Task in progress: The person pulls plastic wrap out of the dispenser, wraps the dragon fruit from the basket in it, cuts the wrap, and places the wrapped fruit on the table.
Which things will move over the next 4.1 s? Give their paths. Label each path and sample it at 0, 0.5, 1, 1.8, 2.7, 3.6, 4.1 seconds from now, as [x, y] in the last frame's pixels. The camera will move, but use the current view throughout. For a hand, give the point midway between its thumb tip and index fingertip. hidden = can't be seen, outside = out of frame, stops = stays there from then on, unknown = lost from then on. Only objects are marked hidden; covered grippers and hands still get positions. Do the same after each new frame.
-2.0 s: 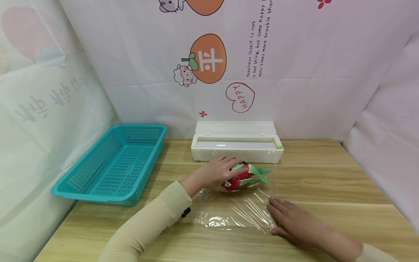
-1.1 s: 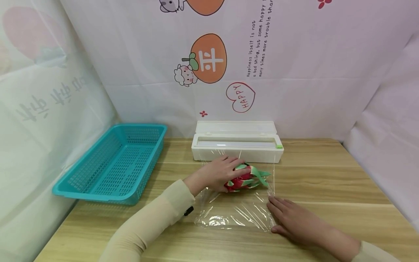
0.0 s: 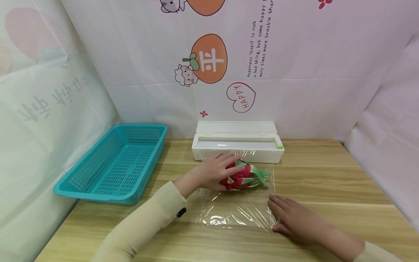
left hand: [241, 180] [228, 182] [218, 195] [212, 221] [205, 225] [205, 221] [205, 220]
right hand: [274, 214] [274, 214] [273, 217] [272, 224] [273, 223] [276, 221] [276, 222]

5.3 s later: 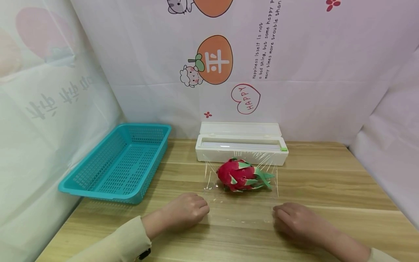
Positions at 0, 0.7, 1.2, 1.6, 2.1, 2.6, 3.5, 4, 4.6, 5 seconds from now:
clear plastic wrap sheet: [241, 196] [241, 191] [242, 186] [241, 180] [241, 177] [241, 175] stops
left hand: [207, 211] [210, 199] [211, 189] [209, 180] [209, 172] [212, 167] [219, 161] [221, 163] stops
right hand: [280, 218] [286, 209] [287, 195] [285, 183] [283, 175] [280, 168] [272, 167] [268, 168] stops

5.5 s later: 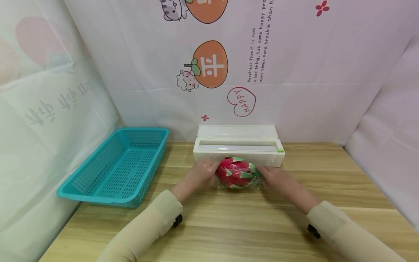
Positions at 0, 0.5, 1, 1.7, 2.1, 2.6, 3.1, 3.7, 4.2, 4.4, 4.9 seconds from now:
left hand: [222, 168] [228, 173] [230, 173] [230, 173] [229, 172] [230, 174] [230, 176] [230, 177] stops
right hand: [263, 173] [258, 176] [256, 176] [255, 174] [256, 176] [256, 178] stops

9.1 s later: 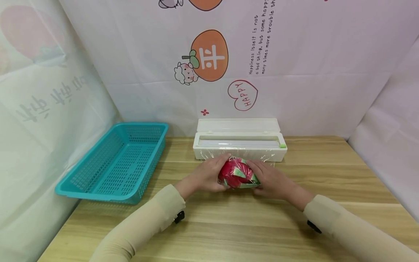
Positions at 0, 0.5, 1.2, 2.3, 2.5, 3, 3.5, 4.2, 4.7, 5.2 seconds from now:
right hand: [253, 177] [253, 176] [252, 176] [253, 178] [253, 177] [252, 173] [252, 169] [255, 168] [256, 171] [256, 175]

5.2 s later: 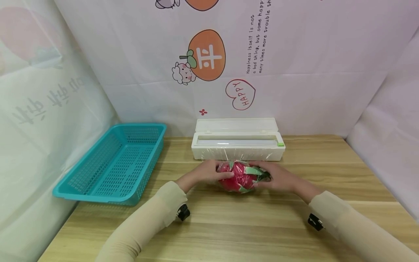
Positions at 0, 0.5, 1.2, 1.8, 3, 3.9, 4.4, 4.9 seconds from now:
clear plastic wrap sheet: [240, 173] [240, 174] [240, 175] [247, 179] stops
left hand: [234, 172] [234, 170] [226, 166] [224, 155] [252, 144] [277, 146] [280, 145] [280, 144]
right hand: [254, 174] [255, 176] [260, 173] [268, 162] [280, 144] [280, 147] [284, 148] [284, 147]

